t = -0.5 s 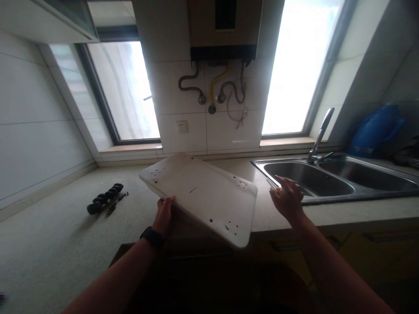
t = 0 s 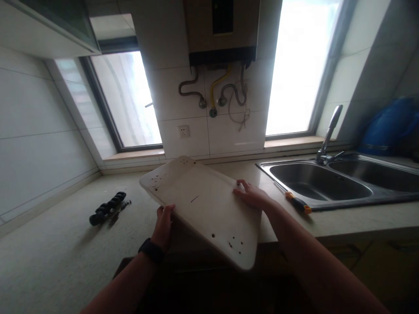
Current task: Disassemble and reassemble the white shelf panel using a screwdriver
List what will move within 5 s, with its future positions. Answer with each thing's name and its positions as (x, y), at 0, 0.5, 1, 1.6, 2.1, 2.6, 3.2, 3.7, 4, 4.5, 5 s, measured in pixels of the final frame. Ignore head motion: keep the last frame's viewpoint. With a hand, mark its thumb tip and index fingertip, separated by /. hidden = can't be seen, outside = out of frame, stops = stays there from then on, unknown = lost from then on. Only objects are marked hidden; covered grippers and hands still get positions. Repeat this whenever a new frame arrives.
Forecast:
white shelf panel: (203, 204) (197, 203) (190, 190) (192, 180) (192, 176) (208, 146) (220, 216) (221, 226) (218, 234) (210, 223) (205, 218)
long white scalloped rail: hidden hidden (178, 221) (176, 210) (175, 206) (182, 149) (214, 211) (218, 255) (219, 266) (209, 254) (203, 244)
left hand: (172, 203)/(172, 205) (173, 195)/(166, 197) (169, 175)/(158, 175) (175, 160)/(161, 157) (177, 158)/(163, 151) (205, 149)/(191, 117) (237, 224)/(250, 188) (240, 250)/(263, 235) (248, 259)/(271, 246) (233, 249)/(250, 236) (243, 268)/(251, 231)
right hand: (235, 189)/(238, 182) (232, 189)/(234, 185) (226, 187)/(228, 183) (225, 184)/(227, 179) (225, 184)/(229, 178) (233, 185)/(228, 180) (339, 190)/(302, 179) (341, 228)/(305, 210) (331, 240)/(302, 225) (295, 233)/(278, 224) (272, 221)/(265, 213)

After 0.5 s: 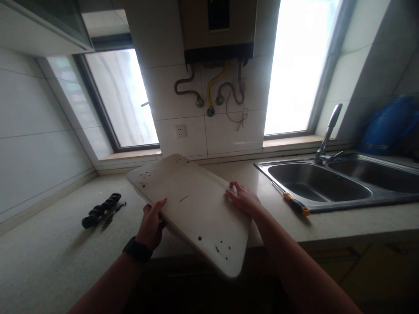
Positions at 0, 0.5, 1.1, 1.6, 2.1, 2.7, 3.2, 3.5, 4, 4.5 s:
white shelf panel: (192, 205) (184, 192) (187, 181) (187, 178) (198, 148) (213, 221) (214, 230) (211, 239) (204, 227) (200, 220)
long white scalloped rail: hidden (172, 224) (169, 213) (168, 209) (167, 151) (207, 215) (210, 261) (212, 273) (203, 258) (197, 248)
left hand: (166, 198)/(160, 199) (161, 177)/(150, 177) (167, 162)/(152, 158) (168, 160)/(154, 153) (195, 151)/(180, 117) (229, 229)/(244, 191) (231, 258)/(256, 242) (241, 268)/(265, 254) (227, 254)/(245, 241) (237, 275)/(246, 236)
right hand: (228, 191)/(231, 186) (222, 189)/(224, 184) (221, 185)/(224, 180) (221, 186)/(225, 179) (229, 186)/(224, 181) (337, 193)/(299, 181) (339, 235)/(301, 213) (328, 246)/(298, 230) (292, 237)/(274, 227) (268, 224)/(262, 215)

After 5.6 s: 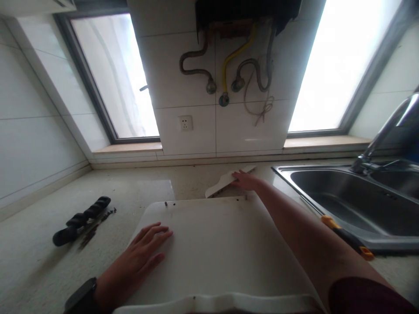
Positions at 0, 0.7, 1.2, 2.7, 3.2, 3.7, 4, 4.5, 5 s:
short white scalloped rail: (228, 181) (228, 185) (217, 180) (220, 246) stops
long white scalloped rail: (216, 304) (216, 304) (216, 304) (206, 292) (206, 277) (206, 255) (205, 253) (205, 253) (204, 250)
left hand: (162, 252)/(174, 234) (163, 249)/(173, 231) (160, 247)/(171, 233) (132, 303)/(150, 280) outside/(149, 300) (145, 282)/(149, 263) (145, 281)/(149, 263) (144, 280)/(149, 261) (144, 279)/(149, 258)
right hand: (232, 183)/(231, 175) (229, 192)/(230, 178) (219, 188)/(223, 171) outside/(285, 301) outside/(285, 292) (287, 305)/(277, 273) (285, 298)/(278, 274) (288, 294)/(280, 278) (287, 282)/(276, 262)

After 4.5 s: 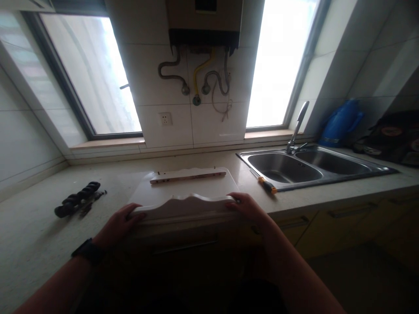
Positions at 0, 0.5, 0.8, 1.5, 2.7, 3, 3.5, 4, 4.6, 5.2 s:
long white scalloped rail: (185, 205) (184, 204) (183, 202) (182, 204) (182, 200) (181, 196) (180, 197) (183, 194) (183, 190) (168, 184)
left hand: (144, 215)/(145, 210) (143, 215)/(144, 208) (144, 215)/(144, 210) (139, 219)/(139, 215) (136, 207)/(137, 203) (138, 203)/(138, 198) (137, 203)/(139, 200) (138, 206)/(138, 199) (138, 198)/(141, 190) (140, 204)/(140, 196)
right hand: (227, 205)/(225, 202) (226, 199)/(224, 196) (225, 198)/(223, 193) (225, 199)/(224, 194) (226, 198)/(225, 195) (227, 195)/(225, 189) (229, 194)/(226, 190) (229, 193)/(226, 191) (231, 189)/(230, 186) (231, 209)/(237, 194)

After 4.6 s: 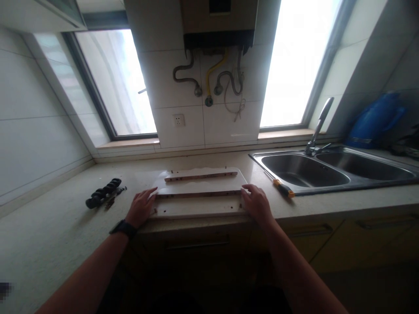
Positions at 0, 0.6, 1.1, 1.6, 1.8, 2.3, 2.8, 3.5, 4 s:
white shelf panel: (199, 189) (199, 188) (187, 187) (168, 193) (165, 193) (154, 191) (149, 188) (147, 183) (145, 181)
long white scalloped rail: (199, 189) (141, 172) stops
left hand: (154, 195)/(156, 188) (156, 201)/(155, 193) (143, 217)/(151, 213) unknown
right hand: (244, 190)/(242, 188) (243, 211)/(250, 196) (233, 190)/(237, 180) (207, 190)/(209, 190) (198, 199)/(202, 190) (187, 184)/(191, 173) (167, 235)/(179, 197) (162, 218)/(174, 185) (160, 215)/(172, 183)

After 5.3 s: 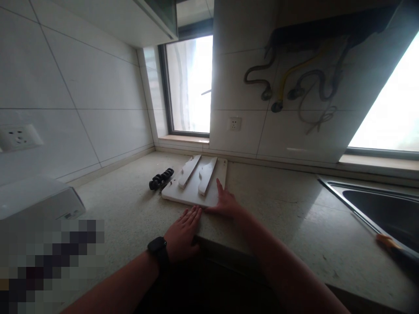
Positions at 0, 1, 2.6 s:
orange and black screwdriver: (386, 242) (386, 242) (324, 219)
left hand: (194, 246)/(203, 211) (194, 246)/(203, 212) (205, 255)/(222, 246)
right hand: (205, 212)/(218, 180) (205, 212)/(216, 182) (337, 226)/(339, 231)

